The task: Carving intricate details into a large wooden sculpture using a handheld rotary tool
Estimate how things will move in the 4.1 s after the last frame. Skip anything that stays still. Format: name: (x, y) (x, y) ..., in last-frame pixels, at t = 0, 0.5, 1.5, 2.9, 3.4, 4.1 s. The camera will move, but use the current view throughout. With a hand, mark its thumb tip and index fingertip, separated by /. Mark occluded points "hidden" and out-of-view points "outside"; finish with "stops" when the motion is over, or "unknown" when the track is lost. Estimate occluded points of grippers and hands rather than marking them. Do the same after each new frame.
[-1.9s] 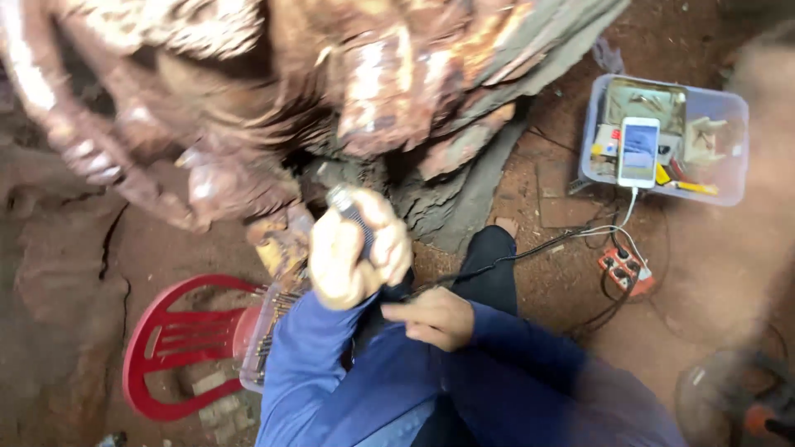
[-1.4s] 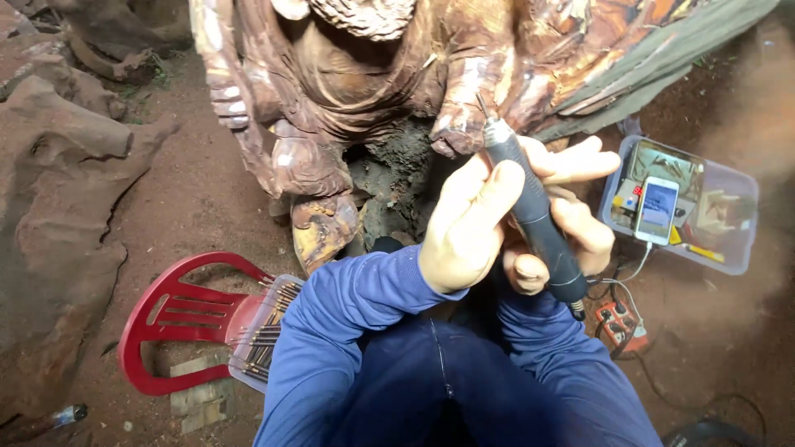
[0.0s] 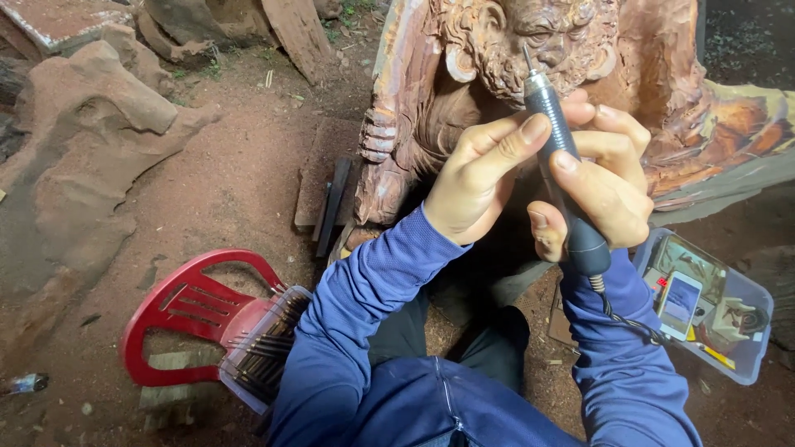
dark gray corded rotary carving tool: (565, 174) (559, 175) (557, 176) (567, 185) (566, 185) (595, 184)
left hand: (538, 129)/(581, 117) (530, 126)/(575, 119) (528, 131)/(574, 122) (539, 141)/(577, 133) (536, 140)/(577, 132) (556, 153)/(585, 142)
right hand: (528, 209)/(547, 161) (524, 204)/(541, 155) (519, 208)/(533, 160) (531, 212)/(542, 166) (528, 211)/(540, 164) (585, 223)/(584, 169)

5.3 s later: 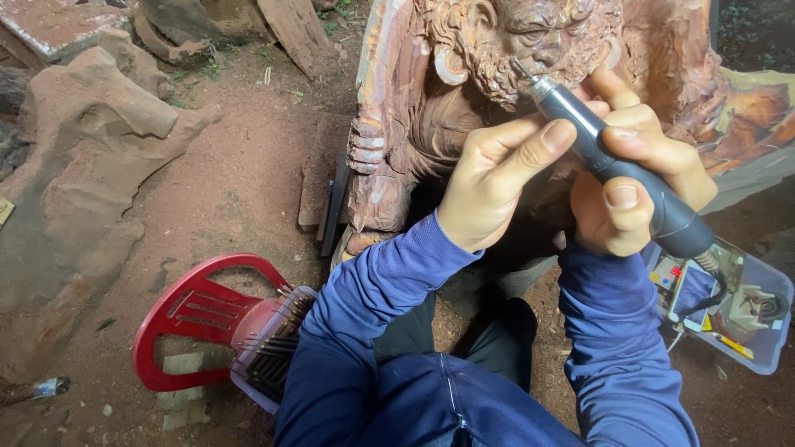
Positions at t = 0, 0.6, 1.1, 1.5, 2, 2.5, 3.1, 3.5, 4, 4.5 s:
dark gray corded rotary carving tool: (617, 166) (618, 166) (624, 187) (610, 199) (583, 185) stops
left hand: (562, 138)/(591, 122) (560, 139)/(590, 124) (568, 153)/(603, 132) (553, 160)/(577, 155) (531, 135)/(562, 129) (535, 140)/(565, 132) (536, 140)/(564, 129) (534, 139)/(564, 133) (531, 138)/(563, 129) (532, 141)/(560, 136)
right hand: (618, 190)/(618, 145) (618, 191)/(616, 148) (627, 222)/(618, 174) (583, 213)/(578, 134) (542, 192)/(553, 116) (549, 196)/(559, 120) (546, 193)/(560, 116) (544, 193)/(556, 119) stops

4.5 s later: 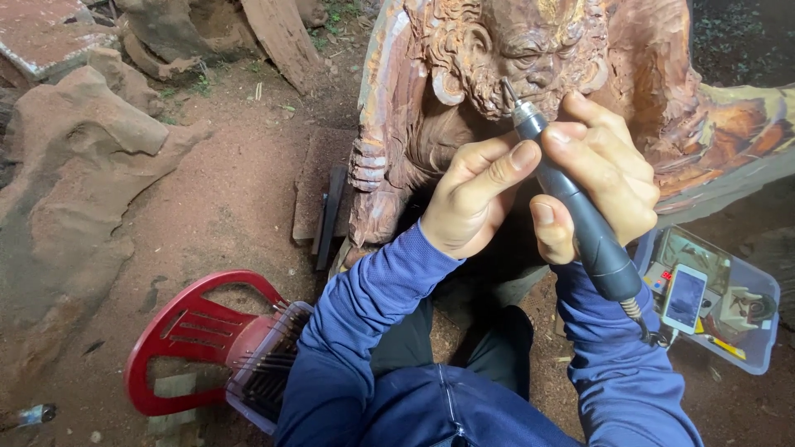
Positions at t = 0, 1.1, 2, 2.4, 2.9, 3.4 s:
dark gray corded rotary carving tool: (573, 201) (590, 214) (589, 188) stops
left hand: (525, 157)/(552, 152) (544, 174)/(564, 170) (556, 135)/(580, 109) (560, 141)/(589, 118) (558, 138)/(586, 107) (558, 138)/(585, 109)
right hand: (535, 204)/(546, 139) (564, 226)/(565, 153) (558, 181)/(583, 120) stops

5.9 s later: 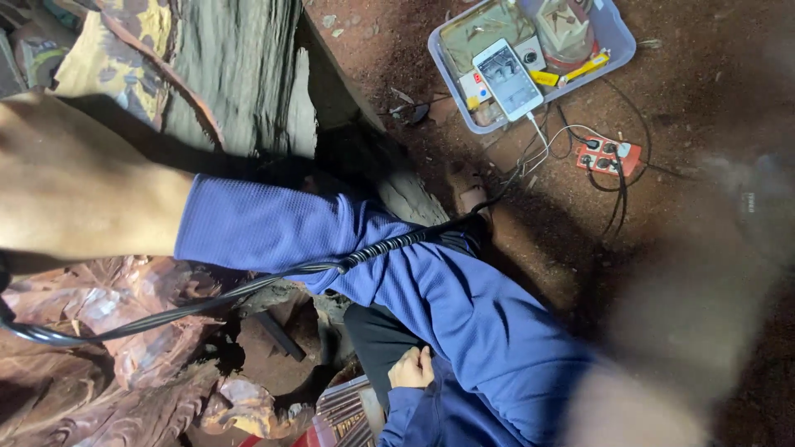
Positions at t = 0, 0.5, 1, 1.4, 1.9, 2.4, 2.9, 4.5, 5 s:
dark gray corded rotary carving tool: hidden outside outside outside outside outside outside outside (146, 404)
left hand: (424, 350)/(419, 363) (436, 351)/(430, 365) (444, 340)/(440, 349) (427, 338)/(425, 351) (425, 337)/(424, 349) outside outside outside (115, 391)/(140, 389)

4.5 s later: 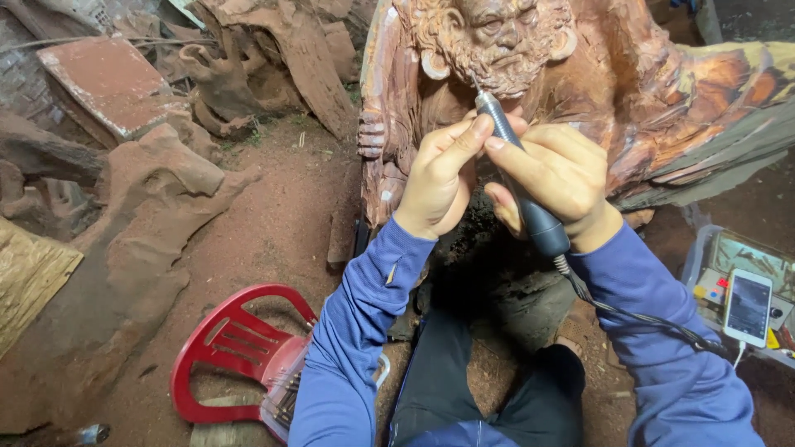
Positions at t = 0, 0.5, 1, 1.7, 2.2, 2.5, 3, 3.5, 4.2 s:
dark gray corded rotary carving tool: (522, 176) (615, 200) (550, 182) (512, 158) (512, 162) (513, 162) (517, 156) (534, 167) (513, 170)
left hand: (485, 122)/(522, 121) (478, 168)/(471, 181) unknown
right hand: (491, 182)/(484, 139) (496, 221)/(497, 176) (491, 183)/(494, 132) (478, 171)/(478, 125) (484, 175)/(480, 128) (488, 167)/(484, 118) (497, 157)/(497, 105) (511, 168)/(510, 119) (494, 169)/(488, 127)

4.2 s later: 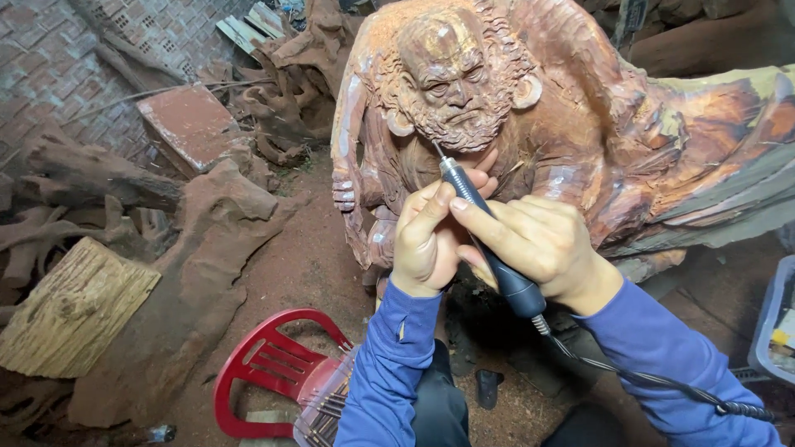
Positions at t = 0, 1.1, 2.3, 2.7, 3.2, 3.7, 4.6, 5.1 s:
dark gray corded rotary carving tool: (491, 238) (478, 239) (468, 237) (473, 244) (487, 254) (492, 255) (491, 258) (501, 256)
left hand: (445, 184)/(480, 172) (443, 190)/(474, 173) (428, 186)/(453, 186) (431, 193)/(454, 199) (455, 204)/(484, 190) (465, 205)/(493, 193) (466, 215)/(495, 205) (476, 208)/(503, 198)
right hand: (467, 240)/(454, 203) (450, 253)/(441, 207) (457, 251)/(446, 201) (465, 254)/(454, 208) (470, 268)/(463, 214) (462, 269)/(466, 218) (465, 262)/(469, 223) (474, 257)/(484, 216)

